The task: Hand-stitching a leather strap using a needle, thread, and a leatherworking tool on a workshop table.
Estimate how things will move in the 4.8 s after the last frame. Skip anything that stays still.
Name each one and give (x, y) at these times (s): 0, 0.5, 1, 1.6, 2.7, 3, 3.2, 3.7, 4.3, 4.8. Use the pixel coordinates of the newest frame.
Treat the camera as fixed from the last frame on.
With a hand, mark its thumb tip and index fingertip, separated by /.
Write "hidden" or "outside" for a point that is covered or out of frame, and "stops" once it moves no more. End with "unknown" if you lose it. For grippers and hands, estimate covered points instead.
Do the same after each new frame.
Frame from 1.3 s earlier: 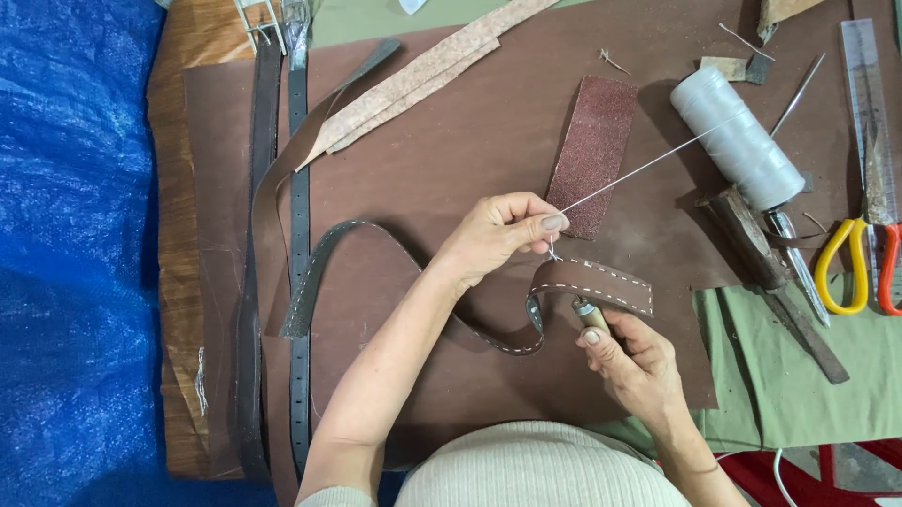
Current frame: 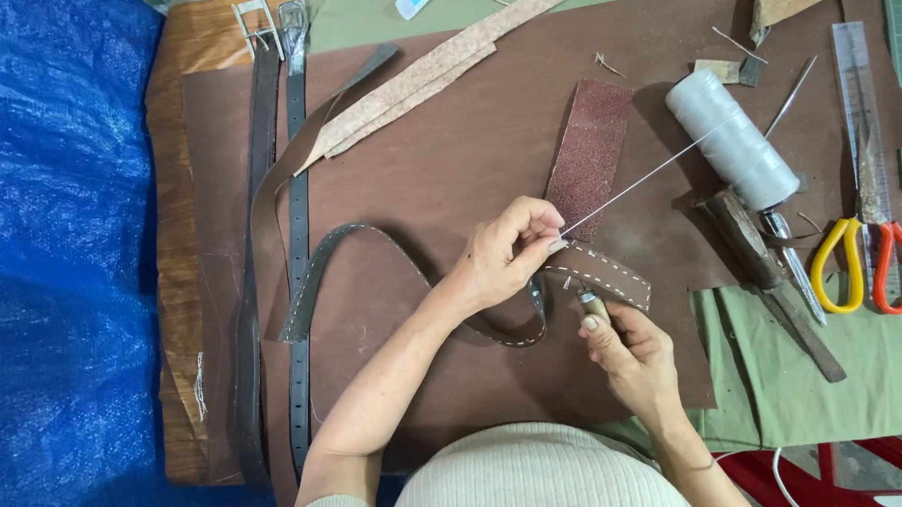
dark leather strap with white stitching: (493, 335) (493, 339) (491, 338) (495, 334) (446, 296) (445, 298) (446, 297) (448, 299) (447, 299) (441, 298)
wooden-handled stitching awl: (595, 311) (587, 316) (592, 302) (594, 298) (597, 325) (601, 324) (600, 321) (590, 313) (590, 325) (564, 317)
white stitching thread: (623, 192) (621, 186) (626, 182) (625, 183) (605, 184) (610, 182) (603, 185) stops
left hand: (552, 242)/(555, 229) (537, 240)/(558, 237) (552, 236)/(562, 231) (578, 278)/(562, 240) (546, 244)/(541, 232) (549, 239)/(561, 236) (555, 248)/(568, 231) (547, 243)/(561, 230) stops
right hand: (590, 320)/(586, 313) (586, 329)/(574, 317) (592, 314)/(580, 301) (592, 311)/(583, 299) (607, 308)/(565, 316) (614, 305)/(573, 305) (612, 304)/(575, 304) (572, 317)/(586, 294) (594, 310)/(568, 312) (559, 328)/(558, 303)

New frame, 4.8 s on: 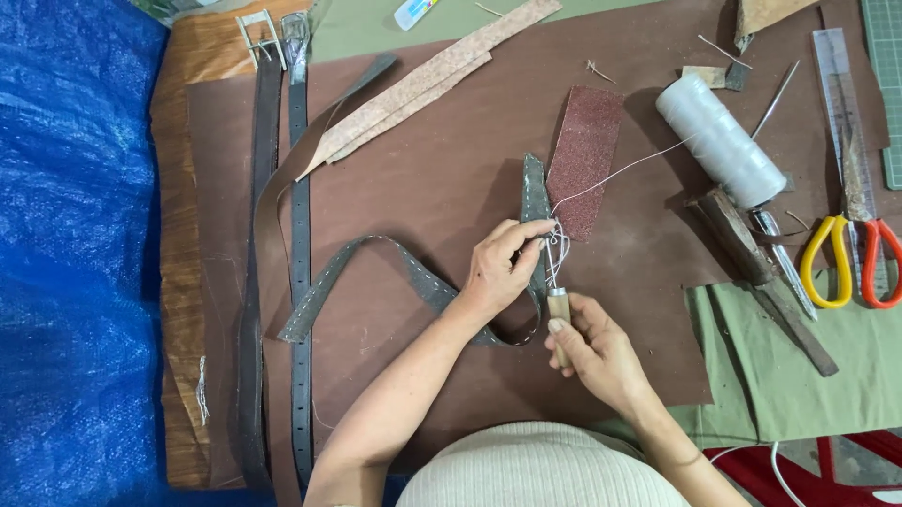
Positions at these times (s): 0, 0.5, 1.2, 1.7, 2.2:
wooden-handled stitching awl: (560, 314) (558, 309) (578, 332) (581, 335) (586, 341)
right hand: (555, 324)/(554, 301) (558, 305)/(553, 277) (577, 303)/(557, 280) (561, 275)/(555, 302) (558, 283)/(556, 304)

